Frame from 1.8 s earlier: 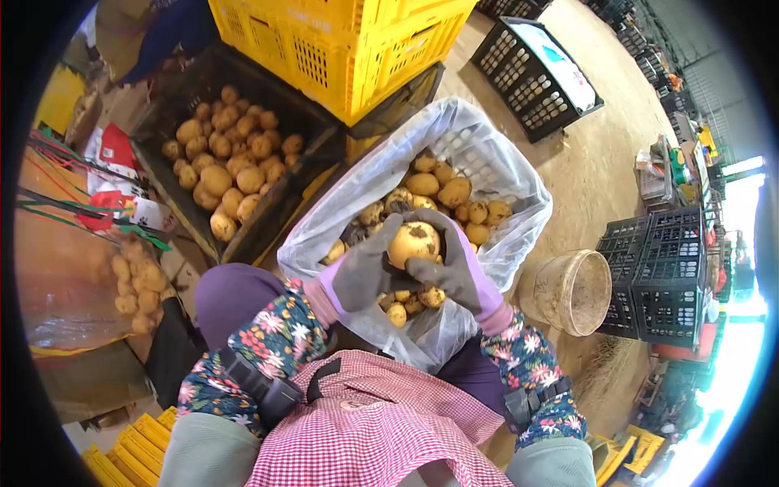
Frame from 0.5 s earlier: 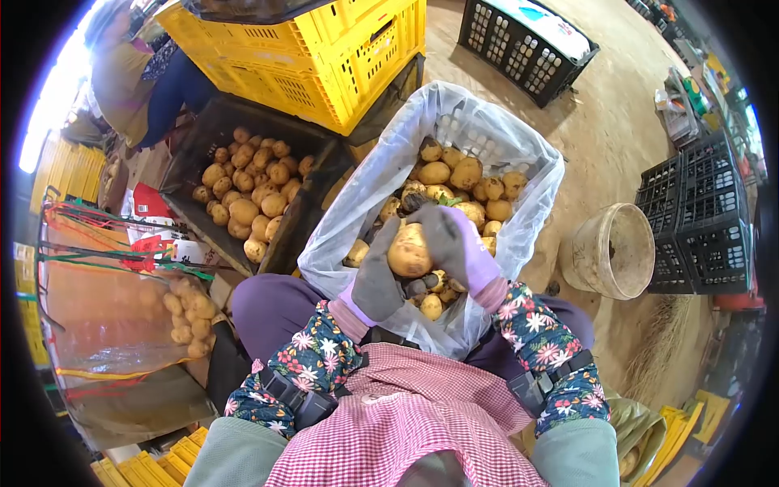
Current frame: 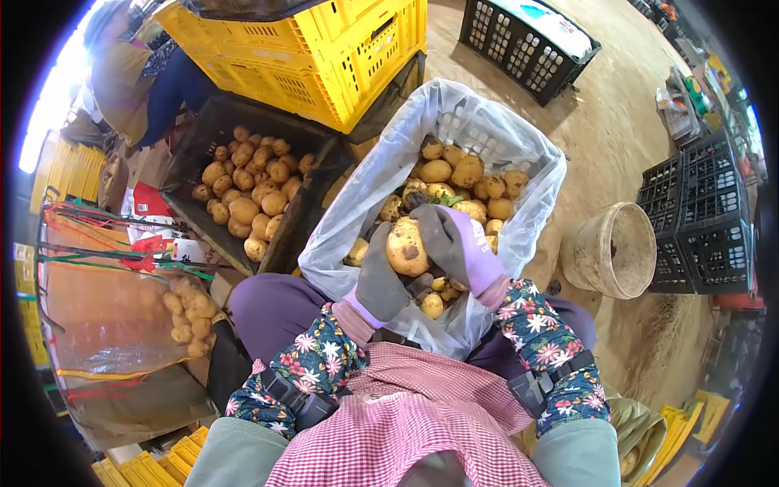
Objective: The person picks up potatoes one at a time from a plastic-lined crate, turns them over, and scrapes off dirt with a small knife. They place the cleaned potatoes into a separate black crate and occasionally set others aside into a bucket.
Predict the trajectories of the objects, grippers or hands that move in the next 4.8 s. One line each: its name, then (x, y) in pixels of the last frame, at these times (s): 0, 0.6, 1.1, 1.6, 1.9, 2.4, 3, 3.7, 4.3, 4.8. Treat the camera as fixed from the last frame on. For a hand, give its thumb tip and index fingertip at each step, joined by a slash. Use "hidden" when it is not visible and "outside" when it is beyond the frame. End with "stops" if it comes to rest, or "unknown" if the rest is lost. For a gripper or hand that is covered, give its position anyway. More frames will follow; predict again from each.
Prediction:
round yellow potato with dirt patches: (408, 247) (399, 227) (412, 230) (404, 236) (412, 255) (413, 258) (405, 254) (411, 255) (408, 238) (420, 232)
left hand: (398, 239)/(417, 232) (402, 236)/(400, 207) (408, 233)/(402, 218) (392, 231)/(405, 206) (397, 238)/(421, 232) (398, 248)/(404, 224) (386, 218)/(415, 225) (402, 236)/(416, 219) (424, 265)/(407, 213) (420, 258)/(406, 210)
right hand: (414, 238)/(419, 209) (420, 224)/(417, 199) (411, 254)/(421, 200) (400, 260)/(404, 206) (420, 247)/(422, 227) (413, 239)/(417, 230) (419, 231)/(412, 224) (436, 221)/(425, 224) (431, 231)/(424, 208) (422, 235)/(422, 213)

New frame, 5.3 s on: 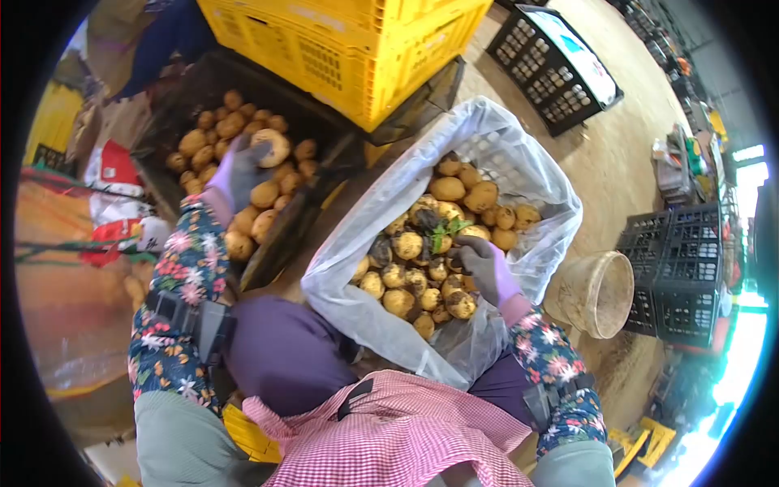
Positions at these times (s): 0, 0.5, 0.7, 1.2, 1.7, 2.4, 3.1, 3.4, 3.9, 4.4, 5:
round yellow potato with dirt patches: (270, 147) (275, 163) stops
large muddy potato: (424, 211) (436, 217) (442, 220) (434, 282) (456, 268) (440, 276) (460, 289) (458, 279) (455, 285) (428, 273) (433, 280)
left hand: (274, 145)/(277, 136) (352, 217)/(350, 198) (402, 244)/(404, 233) (419, 269)/(448, 264) (450, 275)/(466, 256) (468, 320)/(452, 260) (488, 342)/(491, 269) (489, 321)/(478, 253) (479, 343)/(477, 261) (424, 282)/(440, 259) (463, 328)/(439, 265)
right hand: (461, 247)/(457, 241) (417, 218)/(423, 195) (438, 239)/(438, 206) (490, 278)/(476, 260) (459, 285)/(485, 246) (463, 271)/(473, 247) (500, 260)/(489, 259) (662, 251)/(664, 247) (477, 336)/(491, 268) (466, 293)/(459, 264) (448, 311)/(454, 272)

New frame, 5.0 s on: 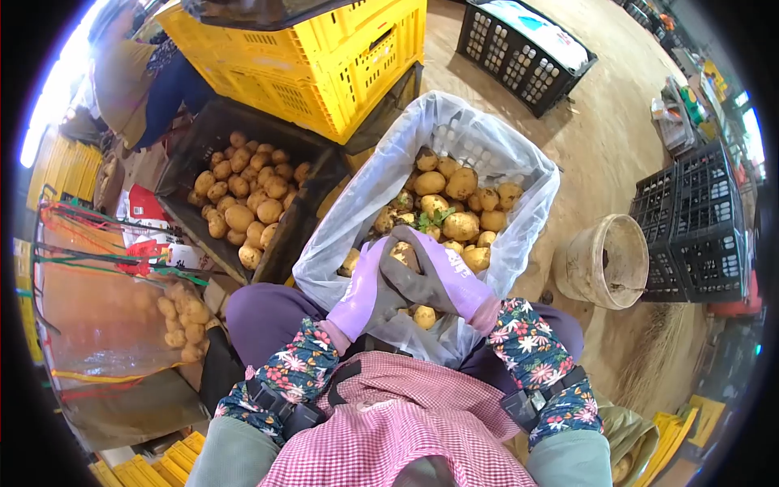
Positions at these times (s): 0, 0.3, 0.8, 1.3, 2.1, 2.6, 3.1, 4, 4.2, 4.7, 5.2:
large muddy potato: (404, 257) (408, 275) (412, 262) (398, 247) (267, 192) (283, 155) stops
smooth yellow potato with a dark spot: (460, 226) (460, 226) (460, 226) (460, 226) (460, 226) (436, 231) (404, 236) (404, 248) (392, 258) (356, 260) (272, 164)
large oval potato: (461, 184) (461, 184) (461, 184) (461, 184) (461, 184) (461, 184) (461, 184) (461, 184) (461, 184) (461, 184) (443, 210)
left hand: (420, 290)/(395, 236) (426, 305)/(409, 247) (414, 292)/(397, 228) (416, 266)/(404, 218) (249, 190)/(274, 188) (342, 191)/(361, 195) (407, 267)/(394, 217) (387, 245)/(410, 227) (362, 236)/(401, 235) (341, 227)/(354, 224) (283, 156)/(297, 166)
right hand: (391, 267)/(398, 235) (412, 251)/(412, 242) (430, 231)/(418, 229) (438, 240)/(425, 224) (538, 216)/(526, 193) (425, 205)/(441, 199) (422, 221)/(410, 218) (401, 271)/(417, 212) (437, 234)/(431, 216) (387, 250)/(386, 245) (451, 193)/(455, 168)

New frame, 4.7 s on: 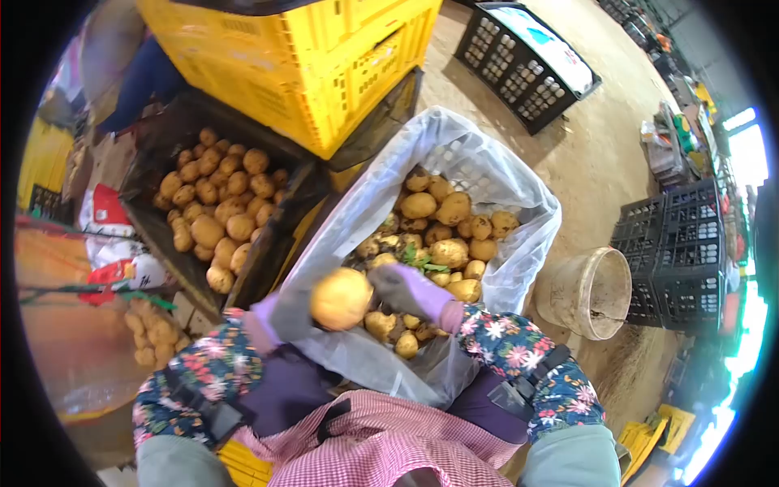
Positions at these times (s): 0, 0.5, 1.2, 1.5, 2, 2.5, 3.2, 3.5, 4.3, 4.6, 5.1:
smooth yellow potato with a dark spot: (341, 298) (244, 172) stops
large oval potato: (454, 208) (436, 241) (396, 309) (379, 297) (403, 302) (395, 295) (383, 312) (379, 307) stops
left hand: (330, 277)/(342, 267) (259, 180)/(275, 188) (380, 324)/(411, 307) (361, 314)/(378, 283) (380, 301)/(376, 281) (418, 352)/(387, 273) (389, 363)/(381, 292) (371, 345)/(367, 291) (383, 340)/(357, 285) (393, 346)/(356, 279) (403, 354)/(367, 279)
right hand: (376, 291)/(374, 283) (441, 217)/(448, 190) (428, 322)/(421, 294) (435, 302)/(421, 273) (416, 321)/(403, 286) (429, 318)/(421, 287) (415, 325)/(406, 300) (417, 329)/(393, 300) (425, 329)/(395, 308) (429, 332)/(400, 307) (422, 331)/(397, 307)

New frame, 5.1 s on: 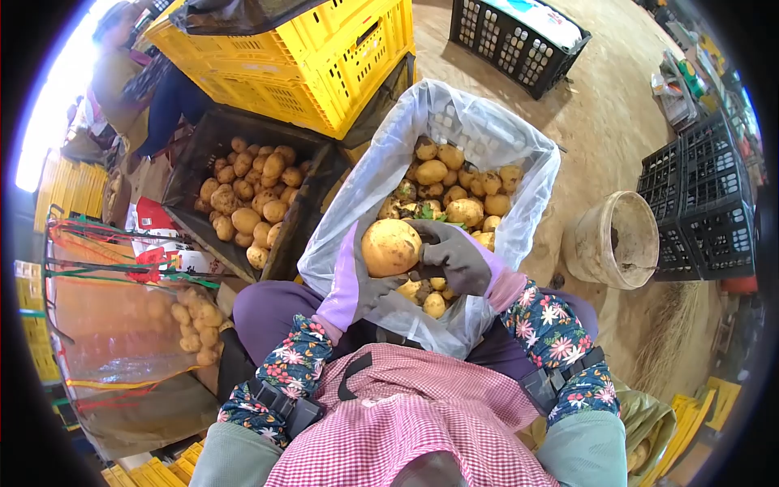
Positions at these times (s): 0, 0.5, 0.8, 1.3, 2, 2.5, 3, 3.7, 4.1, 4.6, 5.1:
large oval potato: (391, 247) (397, 250) (365, 231) (304, 167) stops
smooth oval yellow potato: (431, 172) (431, 172) (431, 172) (431, 176) (372, 194) (395, 254) (423, 229) (409, 252) (283, 180) (279, 187) (279, 187)
yellow potato with mud spots: hidden hidden hidden hidden hidden hidden (426, 165) (426, 165) (426, 165) (420, 167) (415, 261)
left hand: (407, 281)/(371, 218) (409, 277)/(386, 224) (346, 210)/(363, 206) (276, 160)/(282, 164) (318, 246)/(322, 225) (359, 252)/(360, 230) (393, 241)/(391, 217) (385, 244)/(399, 224) (264, 168)/(280, 167) (330, 167)/(345, 168) (406, 250)/(405, 248)
right hand: (413, 247)/(396, 235) (417, 230)/(403, 228) (422, 228)/(432, 240) (426, 167)/(442, 174) (385, 172)/(367, 175) (368, 290)/(377, 251) (429, 238)/(431, 201) (397, 252)/(403, 224) (432, 187)/(434, 185) (415, 170)/(420, 166) (400, 285)/(401, 245)

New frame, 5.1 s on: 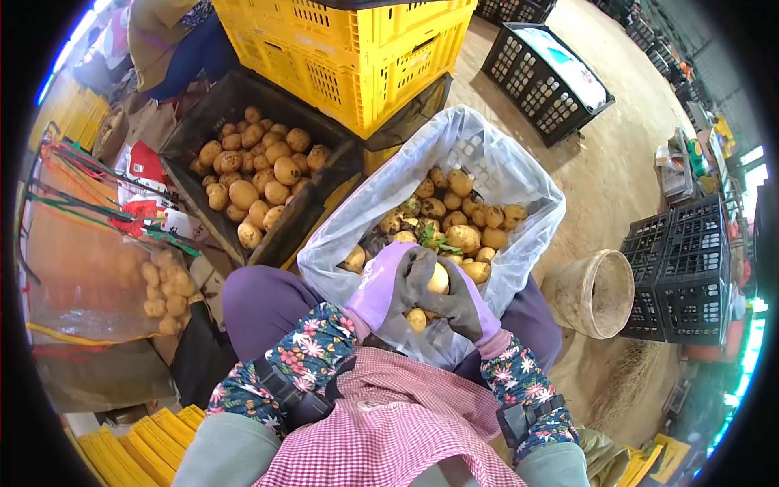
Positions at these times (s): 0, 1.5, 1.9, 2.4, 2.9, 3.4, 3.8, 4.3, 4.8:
yellow potato with mud spots: (432, 278) (411, 263) (402, 262) (392, 256) (381, 271) (391, 264) (276, 154) (228, 158) (228, 158)
small round tan potato: (460, 183) (460, 183) (460, 183) (460, 183) (460, 183) (460, 183) (460, 183) (450, 185) (419, 258)
left hand: (423, 265)/(420, 263) (408, 239)/(430, 247) (402, 237)/(421, 237) (426, 260)/(423, 240) (387, 241)/(410, 253) (405, 251)/(426, 248) (298, 152)/(317, 163) (348, 160)/(362, 165) (421, 284)/(415, 239)
right hand: (416, 298)/(417, 260) (411, 280)/(428, 232) (427, 257)/(428, 234) (435, 254)/(432, 239) (425, 261)/(420, 257) (431, 272)/(422, 244) (445, 211)/(448, 205) (446, 193)/(449, 181) (426, 262)/(425, 240)

